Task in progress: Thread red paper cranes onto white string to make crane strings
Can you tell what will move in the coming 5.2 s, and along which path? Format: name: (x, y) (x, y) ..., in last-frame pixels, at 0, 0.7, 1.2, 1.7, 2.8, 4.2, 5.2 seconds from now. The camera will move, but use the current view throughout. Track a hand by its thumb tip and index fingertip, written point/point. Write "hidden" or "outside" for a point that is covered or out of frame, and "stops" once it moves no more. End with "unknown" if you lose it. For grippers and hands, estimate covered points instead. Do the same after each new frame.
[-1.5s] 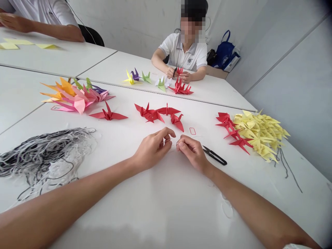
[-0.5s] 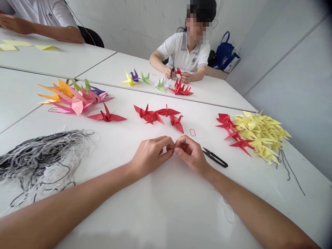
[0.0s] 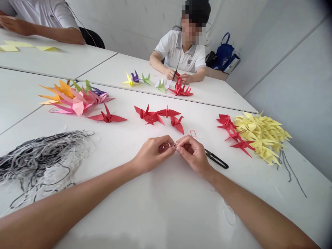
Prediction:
white string with needle: (174, 146) (173, 146) (175, 144) (178, 142) (179, 140) (177, 137) (219, 156)
left hand: (173, 148)/(173, 151) (168, 147)/(170, 153) (170, 143)/(170, 147) (168, 139)/(167, 146) (161, 130)/(160, 137) (155, 129)/(155, 136) (156, 126)/(156, 131)
right hand: (178, 147)/(179, 149) (177, 147)/(174, 146) (180, 143)/(179, 148) (186, 138)/(184, 145) (190, 142)/(191, 149) (185, 137)/(183, 141) (248, 147)/(240, 151)

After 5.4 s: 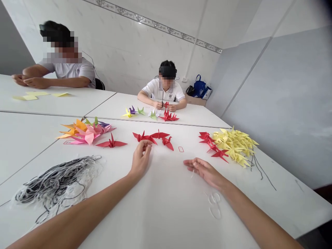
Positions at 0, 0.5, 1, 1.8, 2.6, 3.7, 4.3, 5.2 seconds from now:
white string with needle: (193, 170) (203, 156) (185, 149) (177, 146) (172, 152) stops
red paper crane: (139, 137) (139, 137) (149, 141) (166, 141) (147, 135) hidden (152, 134) (152, 134)
red paper crane: (148, 139) (148, 139) (148, 139) (148, 139) (148, 139) (156, 141) (163, 145) (164, 146)
left hand: (150, 146)/(152, 145) (141, 141)/(137, 133) (147, 140)/(149, 139) (159, 141)/(162, 141) (140, 135)/(143, 133) (153, 140)/(158, 139) (164, 145)/(162, 139) (165, 146)/(164, 140)
right hand: (195, 161)/(193, 166) (206, 146)/(207, 149) (186, 148)/(187, 151) (177, 146)/(177, 149) (176, 154)/(175, 156) stops

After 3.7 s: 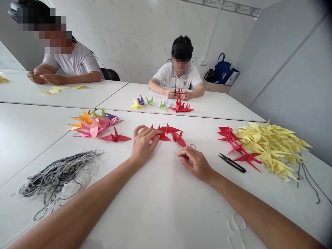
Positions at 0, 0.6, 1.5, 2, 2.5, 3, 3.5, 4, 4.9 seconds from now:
white string with needle: (178, 155) (179, 154) (179, 152) (181, 152) (202, 150) (197, 146) (181, 152) (181, 151) (185, 149)
red paper crane: (161, 137) (169, 143) (171, 144) (172, 145) (165, 138) (167, 140) (171, 143) (172, 146) (179, 150)
left hand: (158, 136)/(164, 135) (169, 143)/(168, 136) (171, 145)/(170, 136) (167, 144)/(170, 136) (163, 139)/(163, 131) (165, 140)/(164, 132) (168, 143)/(169, 135) (170, 145)/(171, 136) (172, 152)/(176, 141)
right hand: (182, 158)/(180, 160) (183, 157)/(181, 159) (184, 155)/(181, 156) (184, 155)/(181, 156) (207, 139)/(206, 142) (200, 141)/(199, 145) (186, 154)/(181, 155) (185, 154)/(181, 155) (184, 152)/(182, 154)

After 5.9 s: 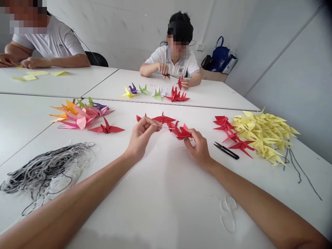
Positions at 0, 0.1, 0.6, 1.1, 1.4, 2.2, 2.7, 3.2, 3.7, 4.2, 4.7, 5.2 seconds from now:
white string with needle: (165, 127) (159, 124) (153, 121) (66, 97) (104, 122) (167, 138) (167, 137) (174, 143) (176, 143) (174, 143) (173, 142) hidden
red paper crane: (183, 133) (189, 129) (206, 122) (201, 123) (199, 128) stops
red paper crane: (163, 119) (163, 119) (163, 119) (163, 119) (163, 119) (158, 120) (175, 126) (182, 138) (184, 135) (183, 137) (181, 137) (178, 139)
left hand: (158, 126)/(156, 129) (154, 123)/(151, 125) (139, 101)/(138, 104) unknown
right hand: (186, 138)/(182, 136) (190, 133)/(187, 131) (204, 124)/(205, 124) (200, 126)/(200, 123) (205, 127)/(200, 123) (163, 117)/(159, 117) (177, 128)/(175, 121) (183, 141)/(183, 139) (187, 136)/(187, 140) (184, 137)/(187, 142) (181, 142)/(182, 143) (179, 146)/(178, 147)

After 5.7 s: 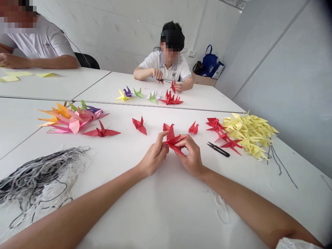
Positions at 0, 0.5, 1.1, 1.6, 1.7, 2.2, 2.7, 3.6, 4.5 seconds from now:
white string with needle: hidden hidden (181, 141) (215, 131) (222, 131) (237, 188) (183, 142) (170, 134) (176, 145)
red paper crane: (173, 140) (170, 143) (170, 146) (170, 147) (173, 149) (179, 154) (176, 150) stops
red paper crane: (167, 128) (167, 128) (167, 128) (167, 128) (167, 128) (167, 128) (167, 128) (162, 132) (174, 142)
left hand: (166, 147)/(172, 136) (166, 145)/(171, 147) (166, 148)/(168, 149) (168, 150)/(174, 147) (169, 152)/(176, 148) (172, 161)/(184, 148) (160, 141)/(164, 136) (159, 137)/(159, 132) (170, 147)/(173, 142)
right hand: (175, 147)/(174, 149) (184, 146)/(182, 138) (185, 141)/(184, 143) (273, 105)/(265, 109) (291, 105)/(280, 109) unknown

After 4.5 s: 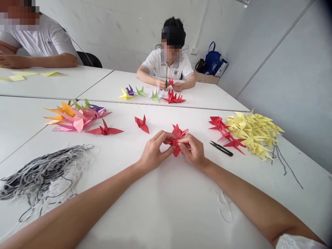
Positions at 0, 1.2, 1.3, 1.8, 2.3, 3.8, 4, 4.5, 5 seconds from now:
white string with needle: (179, 144) (182, 148) (182, 148) (183, 152) (179, 145) (182, 147) stops
red paper crane: (176, 140) (167, 134) (166, 133) (165, 133) (166, 134) (176, 140) (176, 139) (178, 138) (175, 139)
left hand: (172, 146)/(176, 141) (165, 133)/(167, 138) (164, 134)/(165, 138) (163, 132)/(163, 137) (164, 133)/(165, 135) (174, 141)/(174, 136) (172, 140)/(173, 136) (178, 146)/(176, 132) (169, 140)/(174, 136)

